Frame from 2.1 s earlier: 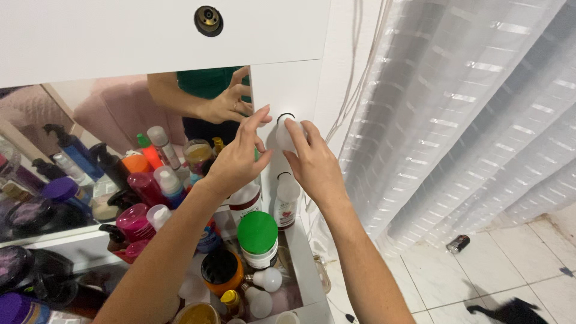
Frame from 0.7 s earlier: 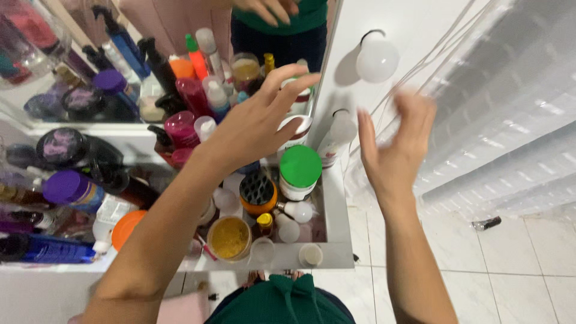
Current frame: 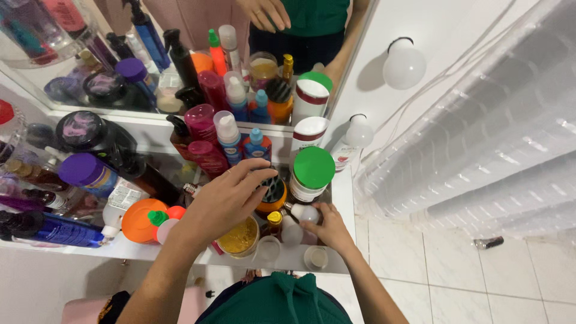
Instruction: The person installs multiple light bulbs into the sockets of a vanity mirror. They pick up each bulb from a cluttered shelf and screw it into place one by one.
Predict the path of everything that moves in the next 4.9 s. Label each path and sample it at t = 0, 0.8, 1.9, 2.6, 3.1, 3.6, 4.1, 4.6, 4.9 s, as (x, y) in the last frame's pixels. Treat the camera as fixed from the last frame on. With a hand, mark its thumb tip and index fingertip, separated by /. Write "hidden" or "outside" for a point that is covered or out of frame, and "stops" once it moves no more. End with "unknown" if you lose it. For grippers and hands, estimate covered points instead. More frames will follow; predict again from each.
white light bulb: (306, 214) (419, 76) outside outside outside outside outside outside outside
left hand: (266, 192)/(271, 173) (372, 151)/(392, 57) outside outside outside outside (382, 2)/outside outside outside
right hand: (302, 224)/(315, 206) (387, 112)/(437, 57) outside outside outside outside outside outside outside

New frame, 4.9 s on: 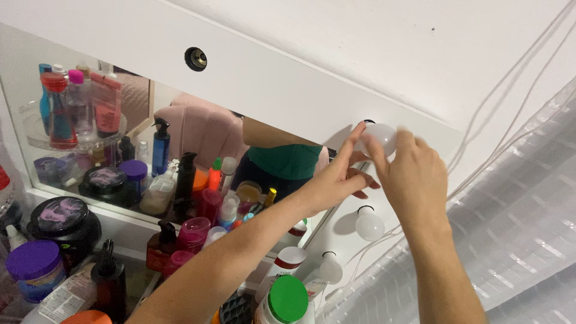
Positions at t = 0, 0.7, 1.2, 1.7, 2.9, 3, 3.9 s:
left hand: (366, 180)/(361, 124) (362, 183)/(358, 127) (367, 173)/(367, 122) (364, 153)/(382, 115) (358, 150)/(386, 105) (358, 154)/(385, 107) (360, 155)/(384, 101)
right hand: (367, 147)/(403, 133) (358, 161)/(377, 126) (361, 154)/(381, 123) (358, 141)/(385, 139) (352, 148)/(382, 141) (355, 155)/(377, 129) (378, 165)/(369, 129)

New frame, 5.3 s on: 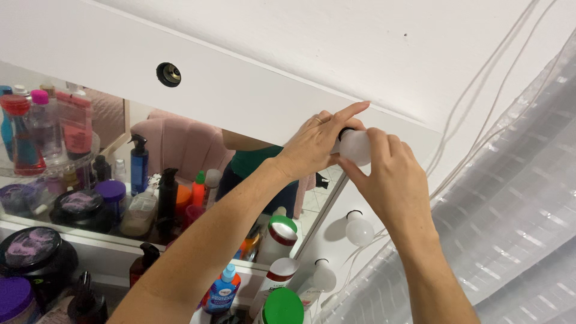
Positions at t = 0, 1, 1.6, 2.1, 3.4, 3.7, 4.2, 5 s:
right hand: (339, 162)/(368, 135) (339, 160)/(364, 131) (340, 154)/(366, 140) (341, 154)/(370, 140) (340, 168)/(359, 125) (340, 161)/(363, 134) (339, 162)/(359, 125) (338, 157)/(360, 126)

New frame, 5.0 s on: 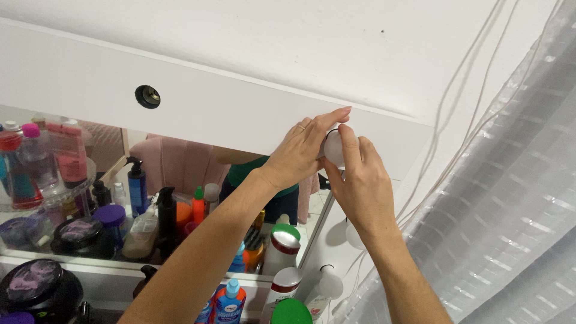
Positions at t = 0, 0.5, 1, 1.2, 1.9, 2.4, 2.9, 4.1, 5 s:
white light bulb: hidden hidden outside outside outside outside (81, 162) (73, 109) (58, 112)
left hand: (334, 161)/(347, 114) (331, 158)/(348, 114) (287, 248)/(303, 199) outside/(283, 275) outside outside/(262, 311) (117, 216)/(107, 132) (149, 129)/(104, 63) (143, 127)/(102, 77)
right hand: (327, 159)/(344, 126) (323, 166)/(353, 121) outside/(333, 301) outside outside outside/(285, 292) (154, 183)/(121, 147) (113, 142)/(83, 97) (105, 137)/(87, 102)

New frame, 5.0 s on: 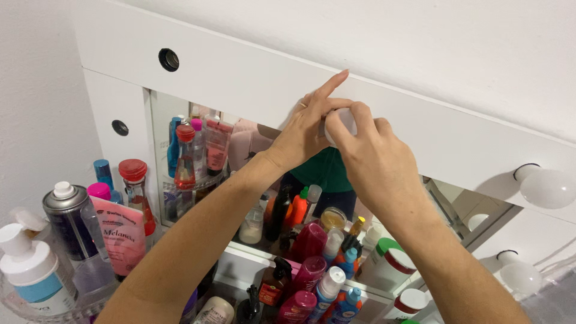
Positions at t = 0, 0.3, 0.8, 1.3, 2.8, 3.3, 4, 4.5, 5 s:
left hand: (347, 137)/(352, 94) (347, 135)/(349, 81) (342, 133)/(343, 73) (343, 133)/(347, 81) (344, 134)/(343, 78) (335, 134)/(334, 84) outside/(298, 316) outside outside
right hand: (339, 147)/(343, 117) (337, 149)/(346, 112) (336, 146)/(346, 116) (340, 147)/(350, 114) (328, 142)/(340, 104) (331, 159)/(345, 107) outside outside outside

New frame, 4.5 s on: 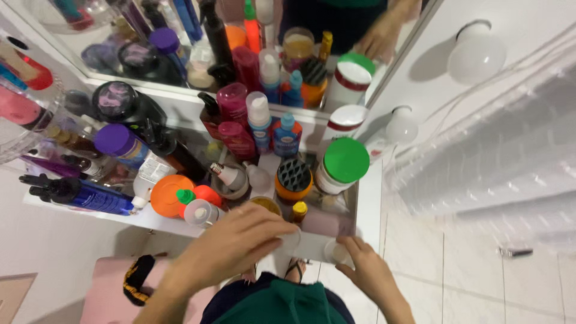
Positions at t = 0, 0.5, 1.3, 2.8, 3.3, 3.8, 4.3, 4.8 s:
white light bulb: (259, 178) (259, 178) hidden outside outside outside outside hidden
left hand: (276, 245)/(289, 225) (253, 218)/(253, 188) (73, 258)/(67, 237) outside outside outside outside outside
right hand: (337, 268)/(338, 237) (364, 225)/(368, 204) (207, 174)/(215, 161) outside outside outside outside outside

